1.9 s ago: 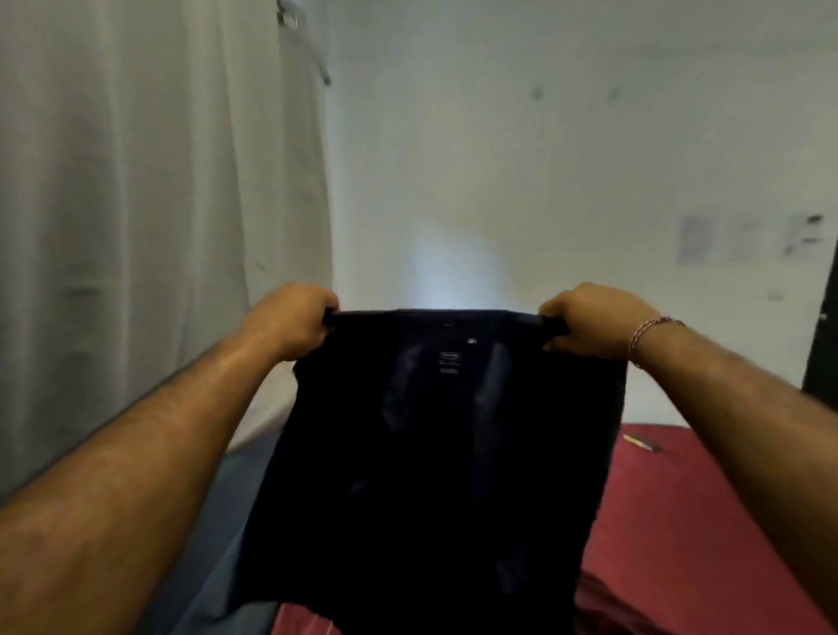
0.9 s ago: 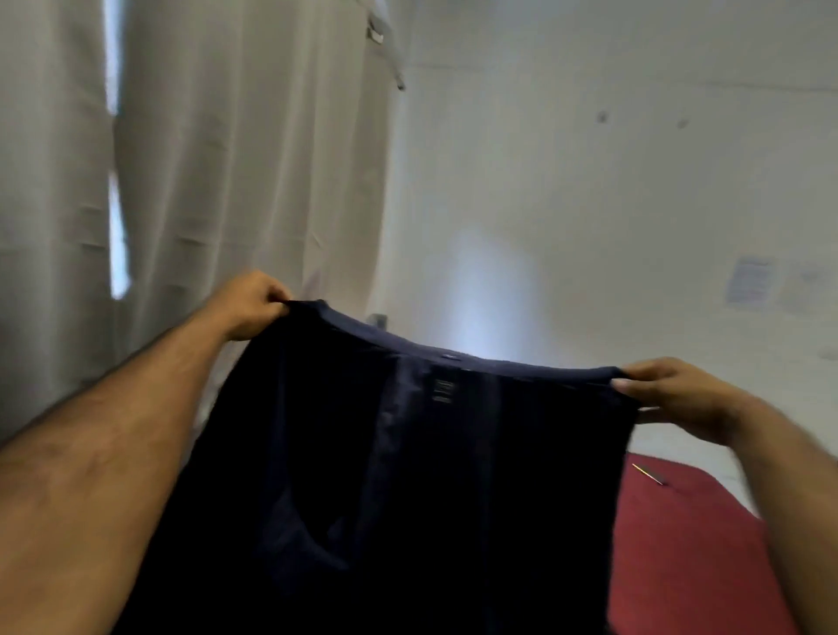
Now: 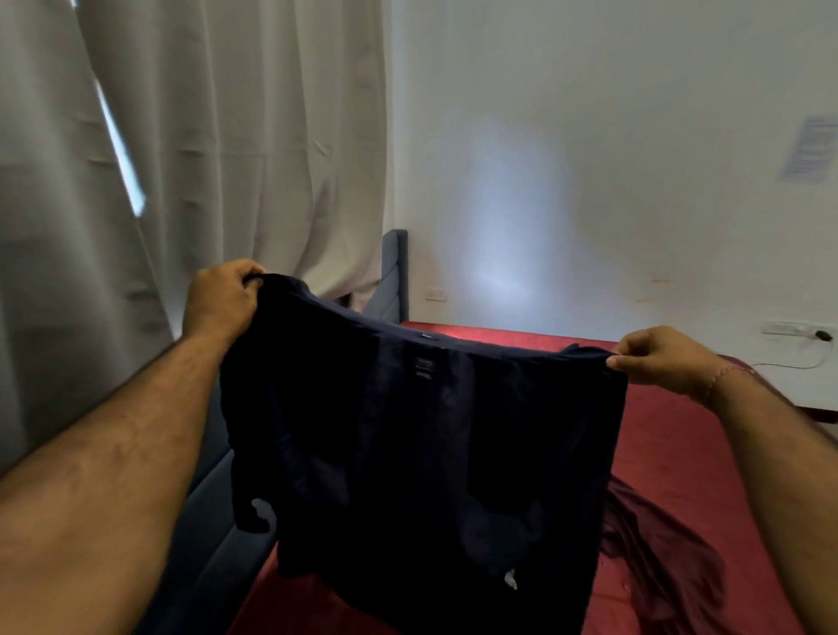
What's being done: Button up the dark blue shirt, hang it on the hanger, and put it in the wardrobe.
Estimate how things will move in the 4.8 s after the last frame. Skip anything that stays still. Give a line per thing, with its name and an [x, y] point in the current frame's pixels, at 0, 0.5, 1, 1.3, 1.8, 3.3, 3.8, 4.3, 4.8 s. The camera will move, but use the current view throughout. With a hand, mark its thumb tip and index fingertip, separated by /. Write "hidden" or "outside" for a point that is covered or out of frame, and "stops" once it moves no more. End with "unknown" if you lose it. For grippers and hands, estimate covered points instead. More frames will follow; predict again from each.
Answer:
dark blue shirt: [419, 471] [368, 522] [394, 532] [416, 613] outside [422, 625] [423, 632] stops
left hand: [257, 281]/[265, 277] [242, 328]/[247, 328] [306, 346]/[312, 346] [377, 439]/[384, 433] [402, 590]/[407, 587] [426, 580]/[427, 581] stops
right hand: [609, 365]/[619, 375] [557, 376]/[561, 383] [545, 386]/[550, 393] [484, 471]/[487, 481] [443, 595]/[448, 607] [430, 582]/[429, 595] [430, 583]/[430, 590] [438, 588]/[430, 589] [429, 589]/[430, 589]

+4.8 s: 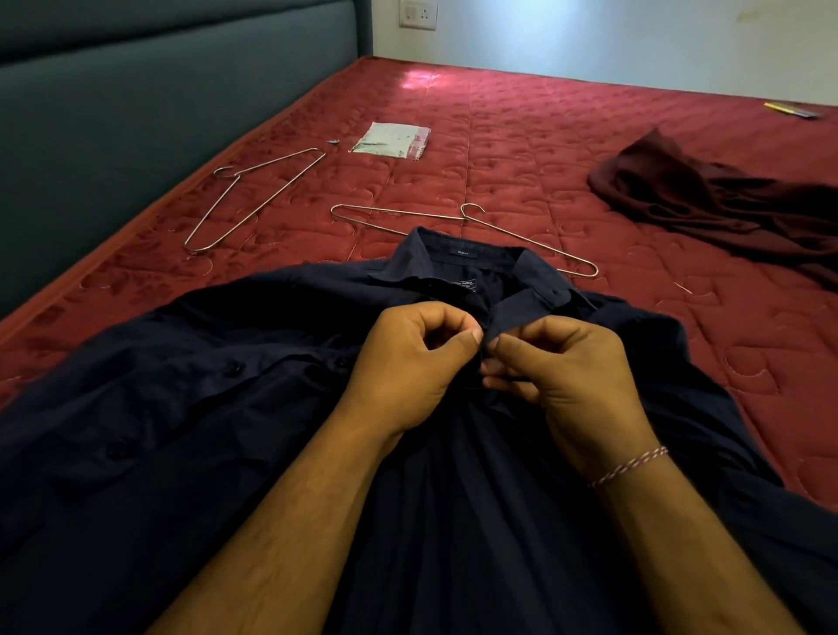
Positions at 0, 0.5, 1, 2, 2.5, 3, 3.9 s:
dark blue shirt: [458, 458] [453, 461] [456, 462] [444, 498] [458, 582] [440, 614] [435, 622]
left hand: [473, 335]/[481, 339] [470, 321]/[480, 336] [468, 319]/[481, 339] [396, 386]/[406, 360] [439, 381]/[427, 396] [448, 448]/[442, 452] [446, 452]/[448, 461]
right hand: [489, 344]/[494, 345] [488, 337]/[487, 334] [496, 333]/[490, 336] [490, 425]/[501, 425] [514, 413]/[538, 452] [506, 469]/[503, 452] [493, 478]/[485, 452]

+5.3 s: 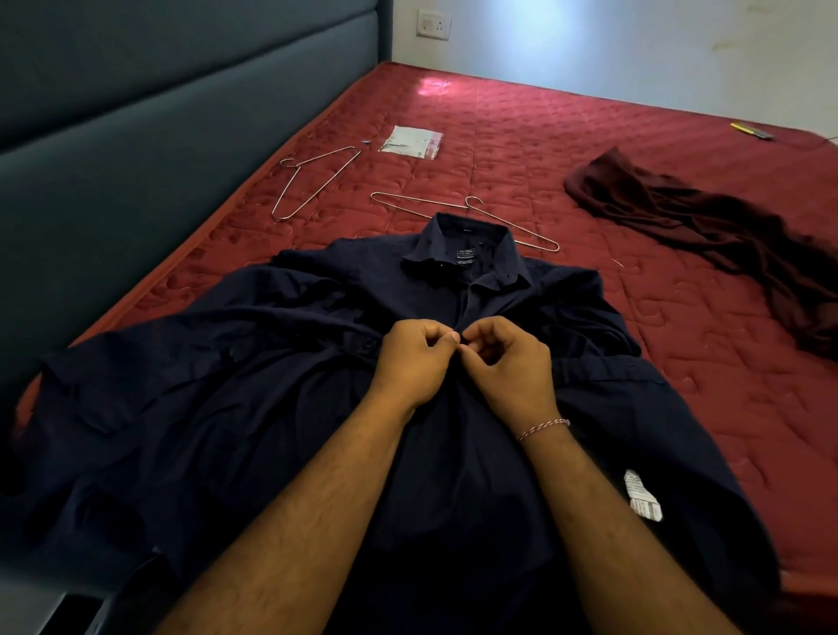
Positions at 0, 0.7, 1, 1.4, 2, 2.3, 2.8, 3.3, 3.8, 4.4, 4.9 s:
left hand: [452, 332]/[463, 341] [455, 335]/[459, 345] [456, 338]/[460, 351] [449, 336]/[459, 342] [447, 323]/[459, 326] [416, 360]/[427, 341] [411, 341]/[416, 340] [429, 402]/[412, 387] [471, 344]/[448, 369] [471, 361]/[473, 354] [469, 358]/[470, 365]
right hand: [460, 349]/[465, 340] [468, 345]/[468, 346] [471, 347]/[470, 350] [462, 342]/[469, 349] [490, 328]/[493, 332] [479, 377]/[481, 357] [513, 363]/[523, 375] [512, 406]/[511, 408] [523, 354]/[528, 357] [500, 364]/[500, 365] [497, 374]/[504, 367]

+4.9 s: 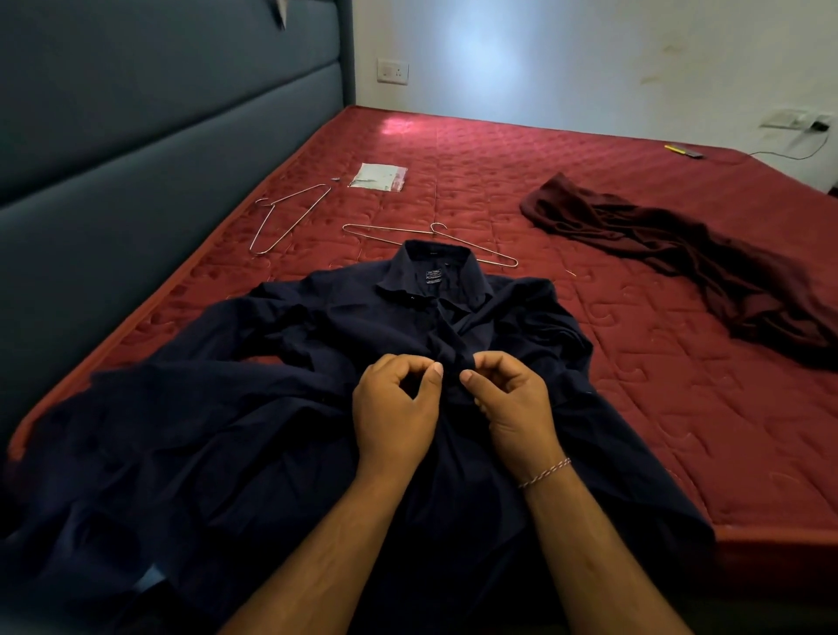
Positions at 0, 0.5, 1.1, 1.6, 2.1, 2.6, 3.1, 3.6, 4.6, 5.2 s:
left hand: [436, 363]/[438, 368] [441, 371]/[441, 382] [434, 372]/[437, 385] [437, 371]/[437, 382] [440, 372]/[437, 382] [440, 372]/[438, 383] [440, 373]/[437, 385] [438, 377]/[443, 384] [432, 374]/[444, 385] [422, 369]/[427, 362]
right hand: [463, 376]/[468, 368] [459, 377]/[459, 366] [470, 381]/[453, 372] [454, 373]/[452, 373] [456, 379]/[453, 369] [466, 379]/[459, 365] [460, 379]/[454, 367] [451, 383]/[449, 375] [447, 388]/[448, 386] [471, 379]/[469, 376]

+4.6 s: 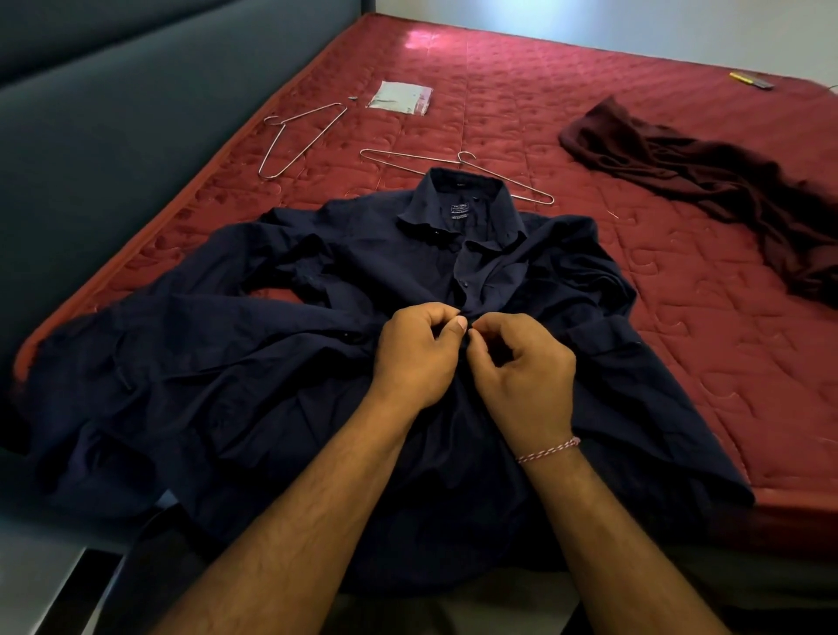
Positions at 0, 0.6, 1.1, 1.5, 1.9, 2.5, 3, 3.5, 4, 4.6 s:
left hand: [459, 315]/[471, 327] [449, 308]/[455, 301] [397, 339]/[395, 328] [396, 284]/[390, 285] [418, 390]/[434, 355] [463, 377]/[470, 374] [465, 395]/[469, 375] [459, 392]/[455, 365] [469, 389]/[458, 353] [464, 383]/[456, 357]
right hand: [476, 330]/[476, 328] [503, 322]/[500, 318] [484, 373]/[486, 356] [552, 350]/[567, 365] [507, 393]/[504, 394] [499, 395]/[502, 378] [479, 398]/[484, 389] [504, 393]/[480, 384] [481, 401]/[483, 389] [475, 400]/[475, 381]

